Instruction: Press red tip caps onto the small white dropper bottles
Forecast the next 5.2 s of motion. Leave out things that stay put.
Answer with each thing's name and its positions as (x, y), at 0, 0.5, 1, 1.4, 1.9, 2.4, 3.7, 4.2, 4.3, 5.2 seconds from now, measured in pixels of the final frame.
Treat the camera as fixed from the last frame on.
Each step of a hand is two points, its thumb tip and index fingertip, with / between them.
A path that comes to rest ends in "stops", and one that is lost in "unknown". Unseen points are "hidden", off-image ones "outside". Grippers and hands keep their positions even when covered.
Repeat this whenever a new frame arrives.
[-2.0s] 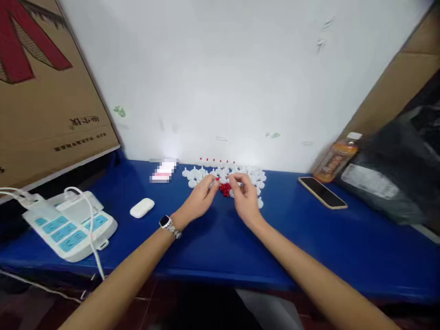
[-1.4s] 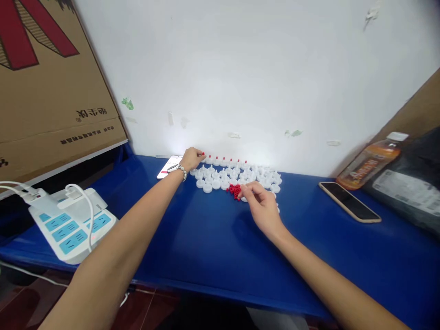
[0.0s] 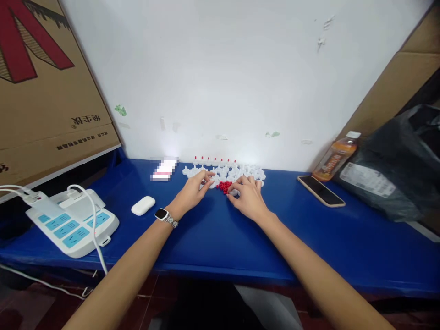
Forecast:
white dropper nozzle: (208, 181) (216, 187) (219, 192) (220, 194) (219, 192) (219, 189) (189, 161) (193, 162) stops
red tip cap: hidden (225, 191) (222, 185) (222, 188) (222, 186) (225, 184) (189, 156) (193, 157) stops
white dropper nozzle: hidden hidden hidden hidden hidden hidden hidden hidden (198, 177) (210, 190)
left hand: (214, 181)/(211, 185) (220, 187)/(223, 188) (223, 197)/(227, 181) (224, 200)/(228, 180) (225, 196)/(229, 180) (227, 191)/(229, 191) (191, 160)/(190, 159) (197, 166)/(196, 167) (202, 177)/(199, 176) (216, 187)/(219, 190)
right hand: (229, 194)/(229, 194) (226, 194)/(227, 195) (226, 187)/(225, 188) (222, 191)/(223, 194) (222, 189)/(225, 193) (226, 185)/(228, 190) (211, 198)/(216, 207) (213, 199)/(218, 208) (216, 195)/(221, 204) (223, 193)/(223, 193)

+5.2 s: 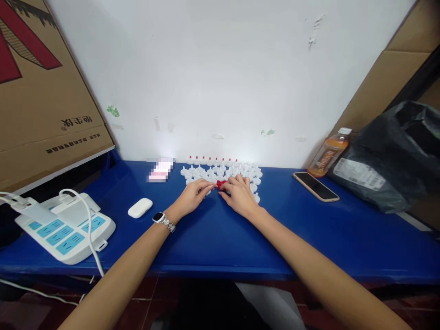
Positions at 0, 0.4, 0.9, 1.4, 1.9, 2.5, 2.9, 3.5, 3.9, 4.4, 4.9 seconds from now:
white dropper nozzle: (208, 190) (206, 191) (208, 190) (214, 194) (216, 195) (217, 191) (213, 191) (181, 160) (186, 161) stops
red tip cap: hidden hidden (220, 191) (218, 188) (218, 187) (221, 184) (218, 189) (182, 156) (187, 157) stops
left hand: (214, 186)/(217, 189) (214, 191)/(218, 188) (215, 192)/(217, 187) (220, 197)/(223, 187) (221, 200)/(224, 182) (224, 196)/(224, 188) (220, 195)/(223, 195) (182, 157)/(182, 157) (187, 161)/(187, 159) (205, 173)/(206, 174) (215, 174)/(214, 176)
right hand: (221, 192)/(221, 192) (222, 191)/(223, 191) (221, 193)/(222, 194) (219, 188)/(219, 191) (219, 188)/(222, 192) (221, 184)/(224, 188) (219, 189)/(221, 195) (207, 199)/(213, 209) (205, 203)/(214, 213) (225, 189)/(227, 194) (233, 184)/(233, 186)

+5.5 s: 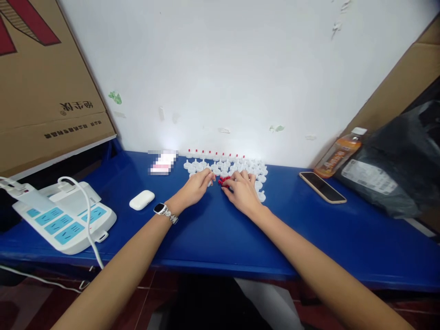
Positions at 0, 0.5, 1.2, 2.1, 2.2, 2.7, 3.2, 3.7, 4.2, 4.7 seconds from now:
white dropper nozzle: (210, 182) (210, 187) (214, 191) (224, 192) (224, 192) (222, 194) (235, 189) (232, 182) (191, 159) (180, 150)
red tip cap: hidden hidden (231, 189) (227, 180) (227, 180) (227, 184) (242, 179) (240, 175) (194, 153) (180, 145)
left hand: (213, 174)/(215, 182) (217, 192)/(216, 190) (218, 195)/(217, 194) (228, 194)/(227, 173) (229, 193)/(227, 172) (227, 197)/(229, 175) (233, 196)/(236, 178) (228, 189)/(231, 182) (196, 163)/(196, 163) (181, 153)/(182, 150)

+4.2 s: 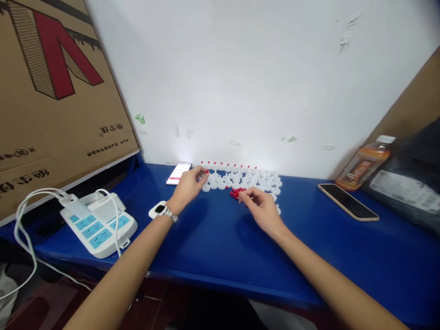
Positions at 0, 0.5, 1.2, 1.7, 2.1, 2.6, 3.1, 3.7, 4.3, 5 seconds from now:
white dropper nozzle: (205, 176) (194, 165) stops
red tip cap: (208, 171) (195, 160) stops
white dropper nozzle: hidden hidden hidden (218, 184) (223, 185) (238, 200) (232, 200) (229, 200) (233, 203) (235, 201)
red tip cap: hidden hidden hidden hidden hidden hidden (245, 204) (242, 202) (239, 196) (239, 195)
left hand: (209, 175)/(209, 175) (194, 165)/(196, 162) (202, 163)/(202, 160) (223, 184)/(223, 179) (228, 185)/(227, 185) (244, 196)/(246, 198) (239, 204)/(241, 197) (234, 205)/(237, 197) (241, 207)/(244, 199) (247, 206)/(245, 185)
right hand: (239, 192)/(240, 200) (233, 198)/(235, 207) (246, 192)/(247, 200) (249, 202)/(246, 201) (244, 202)/(244, 205) (251, 205)/(247, 204) (246, 206)/(248, 206) (243, 204)/(243, 205) (239, 197)/(240, 199) (238, 199)/(243, 205)

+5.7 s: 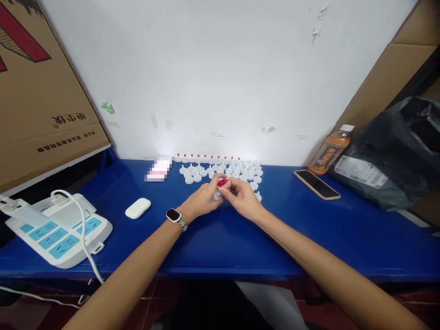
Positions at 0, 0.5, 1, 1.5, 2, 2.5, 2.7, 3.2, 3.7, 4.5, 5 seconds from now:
white dropper nozzle: (217, 194) (215, 164) (207, 162) stops
red tip cap: (219, 185) (216, 158) (206, 156) (209, 162) stops
white dropper nozzle: hidden hidden hidden hidden hidden hidden (200, 177) (208, 181) (211, 183) (215, 183) (214, 181)
red tip cap: hidden hidden hidden hidden hidden hidden hidden hidden (224, 187) (220, 177) (219, 182)
left hand: (224, 196)/(228, 180) (212, 184)/(207, 186) (215, 186)/(209, 191) (215, 186)/(209, 191) (216, 186)/(209, 192) (211, 182)/(205, 188) (208, 175)/(202, 170) (214, 182)/(213, 182) (216, 185)/(214, 187) (222, 185)/(221, 185) (221, 184)/(221, 181)
right hand: (220, 188)/(223, 193) (217, 160)/(220, 161) (207, 159)/(207, 158) (208, 165)/(211, 166) (209, 160)/(208, 161) (209, 164)/(212, 166) (208, 158)/(211, 161) (223, 184)/(223, 183) (224, 189)/(225, 188) (221, 178)/(218, 179) (218, 184)/(225, 185)

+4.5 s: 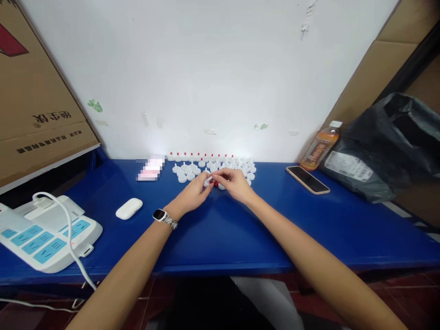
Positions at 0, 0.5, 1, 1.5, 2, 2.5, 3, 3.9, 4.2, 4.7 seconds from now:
left hand: (214, 184)/(213, 184) (213, 182)/(213, 180) (213, 184)/(212, 179) (217, 180)/(211, 179) (215, 178)/(206, 180) (216, 179)/(203, 175) (215, 181)/(206, 174) (216, 181)/(207, 173) (204, 168)/(205, 173) (210, 169)/(209, 173)
right hand: (213, 177)/(210, 177) (209, 182)/(217, 184) (206, 181)/(213, 185) (209, 181)/(208, 179) (211, 183)/(210, 172) (211, 186)/(208, 176) (209, 184)/(208, 179) (209, 187)/(206, 179) (210, 178)/(211, 181) (213, 172)/(215, 183)

